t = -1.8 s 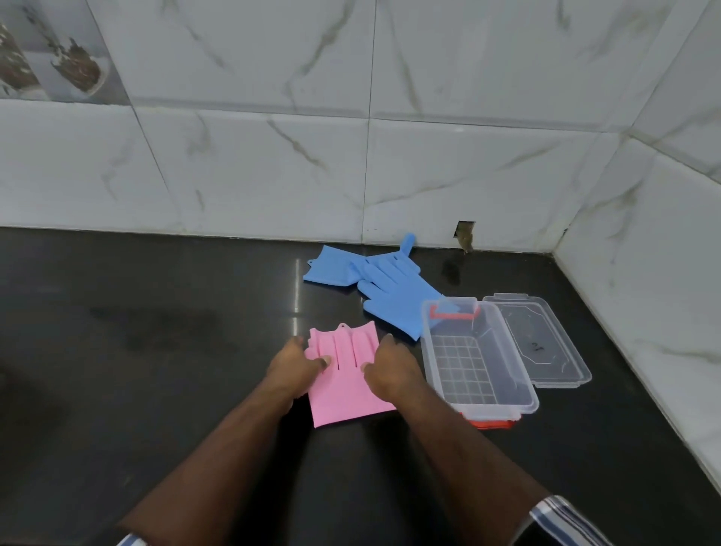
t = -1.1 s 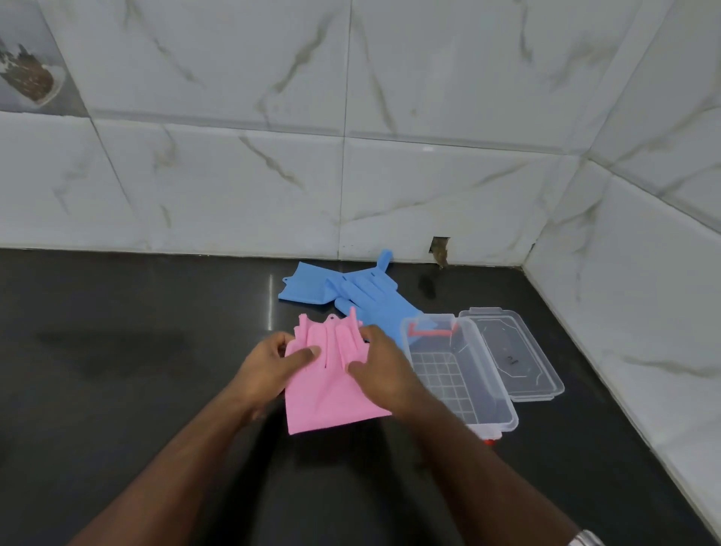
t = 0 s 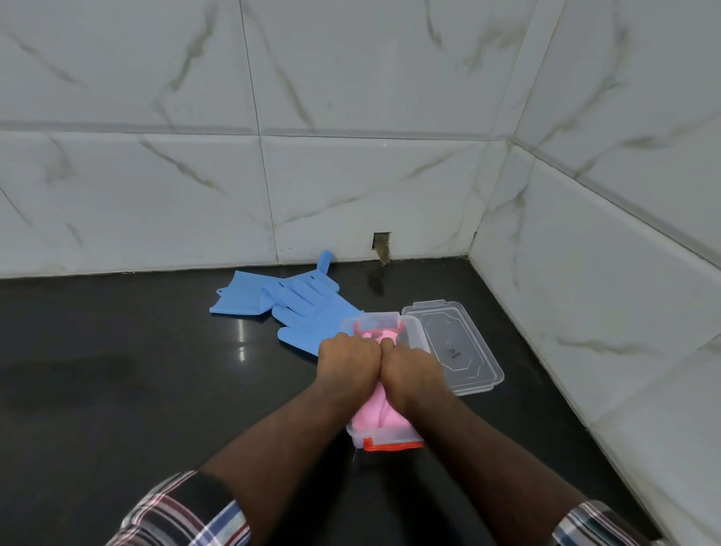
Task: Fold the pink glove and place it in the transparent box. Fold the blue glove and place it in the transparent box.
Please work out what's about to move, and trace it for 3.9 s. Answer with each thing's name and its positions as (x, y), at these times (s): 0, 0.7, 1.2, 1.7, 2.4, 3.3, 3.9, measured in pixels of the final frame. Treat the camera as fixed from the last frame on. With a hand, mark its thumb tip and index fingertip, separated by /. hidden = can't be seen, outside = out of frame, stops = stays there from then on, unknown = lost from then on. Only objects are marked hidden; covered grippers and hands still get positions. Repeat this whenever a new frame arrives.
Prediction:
pink rubber glove: (377, 396) (396, 387) (393, 392) (384, 376) (424, 361) (439, 360) (439, 360)
transparent box with red clips: (386, 381) (386, 381) (386, 381) (394, 378) (436, 359) (445, 355) (445, 355)
blue rubber glove: (318, 317) (318, 317) (318, 317) (318, 317) (318, 317) (305, 318) (306, 350)
transparent plastic lid: (454, 347) (454, 347) (454, 347) (454, 347) (484, 327) stops
left hand: (370, 356)/(368, 348) (380, 409)/(375, 382) (381, 398)/(379, 380) (375, 379)/(366, 375) (392, 354)/(403, 340) (264, 368)/(271, 333) (298, 304)/(293, 316)
right hand: (382, 363)/(385, 345) (420, 398)/(410, 369) (411, 408)/(400, 376) (377, 395)/(386, 376) (442, 361)/(436, 357) (308, 354)/(308, 333) (330, 358)/(346, 328)

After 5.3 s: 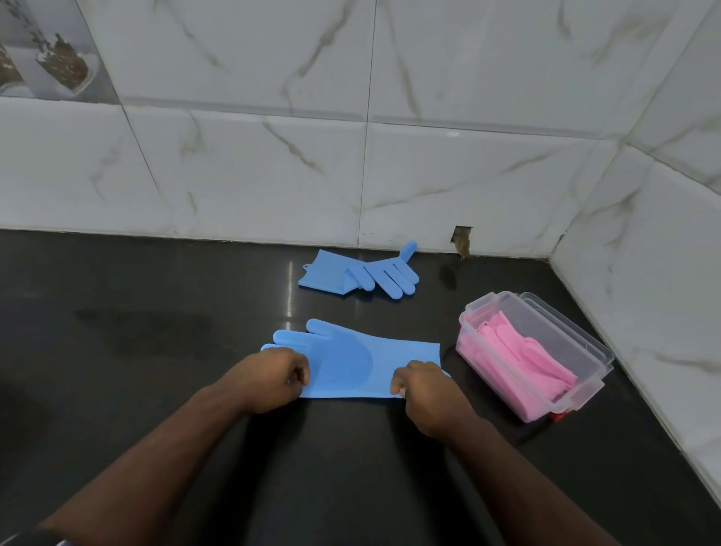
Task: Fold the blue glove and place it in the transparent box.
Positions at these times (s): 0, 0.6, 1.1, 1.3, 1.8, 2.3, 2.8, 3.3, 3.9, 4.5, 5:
blue rubber glove: (351, 364) (344, 373) (344, 375) (343, 376) (347, 388) stops
blue rubber glove: (357, 275) (357, 275) (357, 275) (357, 275) (357, 275) (351, 270) (337, 275) (335, 273) (340, 277) (313, 292) (337, 329)
left hand: (295, 387)/(305, 386) (302, 391)/(296, 391) (318, 386)/(319, 357) (314, 373)/(321, 352) (328, 344)/(334, 332) (328, 333)/(330, 324) (312, 290)/(306, 294) (325, 298)/(325, 306) (343, 254)/(343, 281) (336, 270)/(341, 269) (297, 293)/(297, 286)
right hand: (415, 392)/(394, 393) (376, 384)/(372, 372) (379, 393)/(378, 376) (379, 384)/(381, 369) (382, 333)/(378, 308) (371, 308)/(367, 296) (382, 303)/(379, 296) (368, 314)/(358, 282) (353, 261)/(357, 268) (353, 291)/(338, 263) (381, 310)/(379, 305)

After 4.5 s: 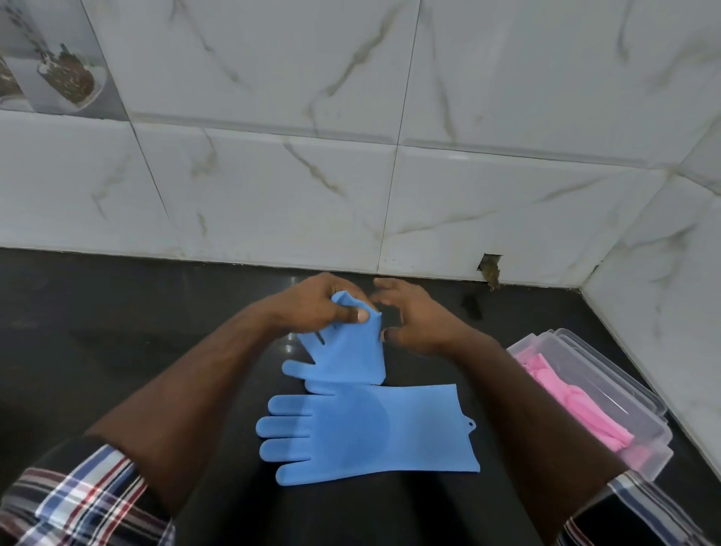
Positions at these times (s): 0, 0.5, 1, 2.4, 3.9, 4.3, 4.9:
blue rubber glove: (347, 347) (368, 382) (367, 379) (374, 417) (374, 427) (375, 430) (374, 424)
left hand: (368, 315)/(373, 313) (320, 334)/(320, 326) (302, 393)/(308, 393) (295, 412)/(290, 388) (305, 479)/(308, 470) (311, 486)/(309, 479) (362, 415)/(349, 376)
right hand: (384, 335)/(366, 301) (413, 355)/(410, 348) (431, 406)/(421, 405) (443, 451)/(434, 436) (462, 454)/(447, 441) (462, 474)/(449, 462) (388, 418)/(397, 382)

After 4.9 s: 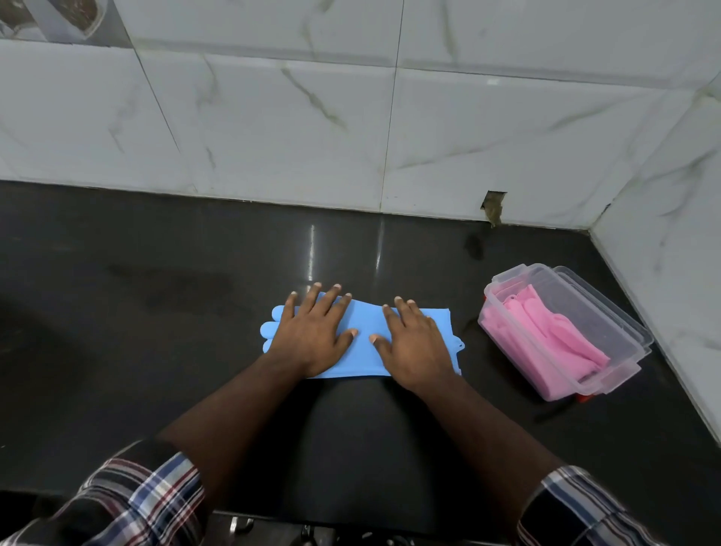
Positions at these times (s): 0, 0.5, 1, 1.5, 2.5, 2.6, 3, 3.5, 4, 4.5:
left hand: (351, 329)/(343, 298) (349, 326)/(338, 293) (247, 342)/(277, 332) (260, 336)/(267, 337) (263, 337)/(271, 330) (264, 337)/(270, 332) (264, 334)/(269, 332) (270, 318)/(289, 297) (361, 339)/(352, 301) (376, 356)/(370, 306)
right hand: (376, 333)/(387, 305) (388, 333)/(404, 305) (457, 339)/(456, 342) (460, 338)/(459, 334) (434, 380)/(432, 365) (438, 373)/(436, 365) (453, 357)/(444, 355) (408, 333)/(411, 322) (387, 345)/(398, 311) (406, 336)/(417, 312)

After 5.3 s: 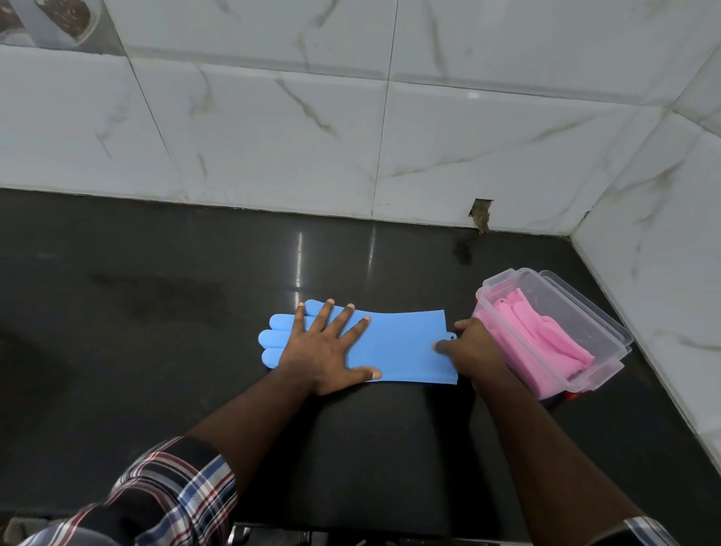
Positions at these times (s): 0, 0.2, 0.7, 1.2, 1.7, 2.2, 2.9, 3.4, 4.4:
blue rubber glove: (366, 351) (366, 352) (369, 350) (370, 350) (346, 343) (332, 346) (308, 346) (336, 349) (332, 350)
blue rubber glove: (366, 344) (366, 345) (369, 343) (370, 343) (345, 336) (335, 338) (309, 339) (337, 343) (332, 343)
left hand: (377, 365)/(366, 312) (376, 365)/(367, 313) (377, 365)/(366, 313) (376, 333)/(364, 303) (424, 316)/(418, 323) (336, 296)/(331, 314) (264, 326)/(260, 343) (287, 329)/(278, 344) (298, 327)/(293, 340)
right hand: (435, 342)/(454, 326) (435, 353)/(452, 320) (437, 364)/(438, 315) (436, 356)/(433, 294) (422, 353)/(408, 305) (386, 321)/(389, 287) (346, 333)/(349, 335) (368, 345)/(382, 321) (351, 341)/(360, 311)

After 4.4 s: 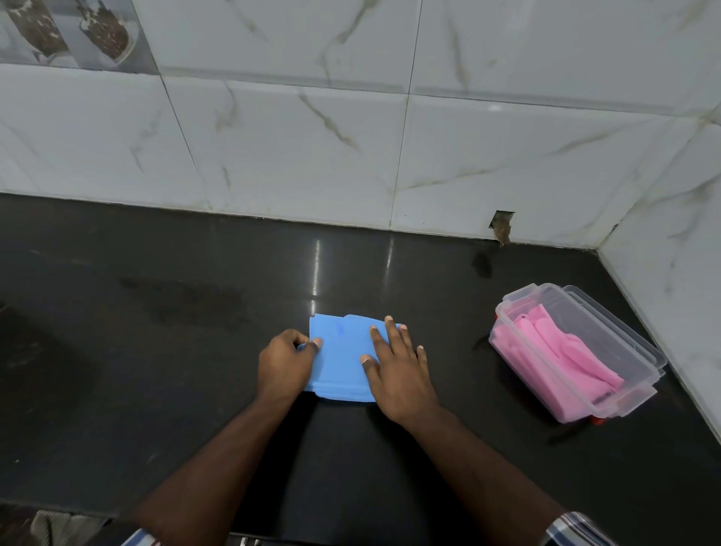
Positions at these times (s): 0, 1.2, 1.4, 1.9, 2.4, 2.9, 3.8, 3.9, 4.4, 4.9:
pink rubber glove: (560, 358) (560, 358) (560, 358) (560, 358) (560, 358) (560, 358) (560, 358) (560, 351) (471, 349) (471, 349)
transparent box with red clips: (571, 351) (571, 351) (571, 351) (571, 351) (571, 351) (571, 351) (576, 350) (565, 349) (478, 345) (478, 345)
blue rubber glove: (347, 362) (355, 362) (355, 362) (360, 359) (375, 312) (370, 355) (370, 363) stops
blue rubber glove: (347, 356) (355, 357) (355, 357) (360, 355) (375, 308) (370, 355) (370, 363) stops
left hand: (314, 338)/(308, 351) (351, 352)/(342, 322) (349, 354)/(338, 323) (349, 353)/(338, 318) (366, 306)/(353, 277) (344, 317)/(347, 322) (478, 366)/(478, 335) (473, 364)/(474, 332) (328, 336)/(327, 310) (349, 350)/(329, 355)
right hand: (367, 354)/(376, 324) (360, 357)/(358, 330) (360, 357)/(365, 325) (371, 345)/(373, 345) (380, 310)/(373, 283) (350, 407)/(353, 359) (533, 362)/(533, 335) (519, 355)/(516, 327) (415, 341)/(406, 313) (378, 371)/(389, 342)

